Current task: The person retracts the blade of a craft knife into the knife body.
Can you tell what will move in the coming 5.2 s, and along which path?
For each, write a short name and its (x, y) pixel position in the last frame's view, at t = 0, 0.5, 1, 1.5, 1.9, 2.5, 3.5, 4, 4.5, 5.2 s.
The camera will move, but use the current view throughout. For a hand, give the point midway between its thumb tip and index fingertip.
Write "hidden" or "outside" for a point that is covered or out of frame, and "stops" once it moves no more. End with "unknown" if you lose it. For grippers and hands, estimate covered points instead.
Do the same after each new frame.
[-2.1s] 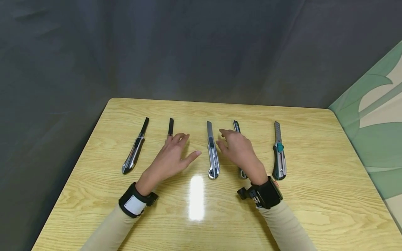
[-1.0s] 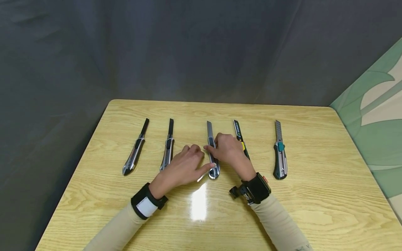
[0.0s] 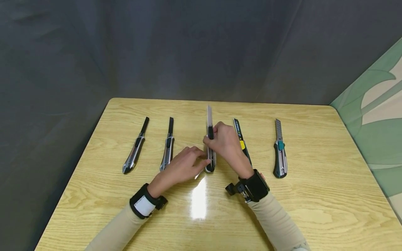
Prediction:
silver craft knife: (210, 144) (209, 138) (209, 134) (207, 131) (208, 130) (210, 130) (209, 134) (209, 135) stops
left hand: (213, 161) (211, 159) (211, 154) (210, 151) (209, 149) (209, 147) (210, 149) (211, 151) stops
right hand: (215, 136) (213, 130) (214, 124) (212, 120) (212, 122) (214, 121) (211, 125) (213, 128) (212, 131) (211, 133)

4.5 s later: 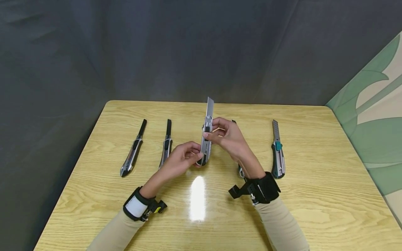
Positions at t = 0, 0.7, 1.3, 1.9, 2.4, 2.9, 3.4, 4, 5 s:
silver craft knife: (207, 136) (206, 138) (206, 139) (206, 142) (206, 143) stops
right hand: (210, 132) (209, 134) (210, 130) (209, 134) (209, 136) (208, 136) (209, 137) (209, 139) (208, 143)

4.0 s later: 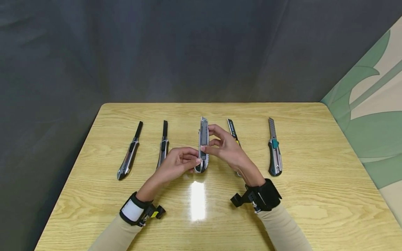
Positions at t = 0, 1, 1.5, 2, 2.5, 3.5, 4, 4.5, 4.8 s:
left hand: (205, 158) (204, 159) (204, 158) (204, 158) (206, 165) (207, 171) (205, 172) (204, 170) (205, 168)
right hand: (206, 139) (204, 143) (204, 143) (204, 143) (208, 145) (208, 147) (209, 148) (210, 146) (218, 137)

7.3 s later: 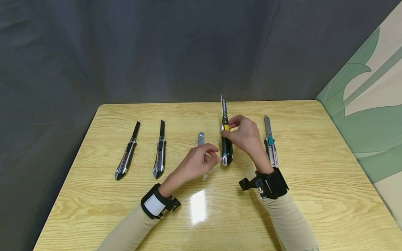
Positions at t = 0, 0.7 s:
right hand: (230, 128) (222, 124)

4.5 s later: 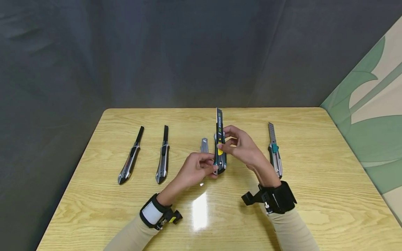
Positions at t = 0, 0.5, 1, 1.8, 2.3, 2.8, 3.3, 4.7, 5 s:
right hand: (224, 140) (223, 141) (222, 140) (222, 142) (221, 143) (221, 145) (220, 147) (223, 149) (227, 143)

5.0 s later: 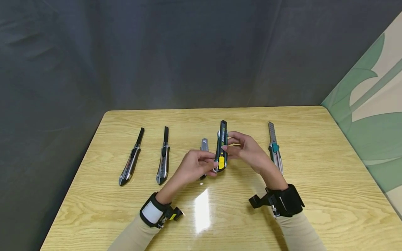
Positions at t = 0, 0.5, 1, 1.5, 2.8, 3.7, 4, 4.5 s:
black craft knife with yellow slider: (222, 146) (223, 150) (222, 155) (220, 158) stops
craft knife with teal slider: (275, 151) (275, 151) (275, 151) (275, 151) (275, 151) (273, 150) (269, 146) (248, 139)
left hand: (222, 161) (224, 165) (223, 164) (221, 163) (228, 160) (230, 160) (233, 160) (238, 158)
right hand: (227, 143) (230, 147) (228, 151) (226, 154) (284, 143) (277, 149) (272, 143) (251, 135)

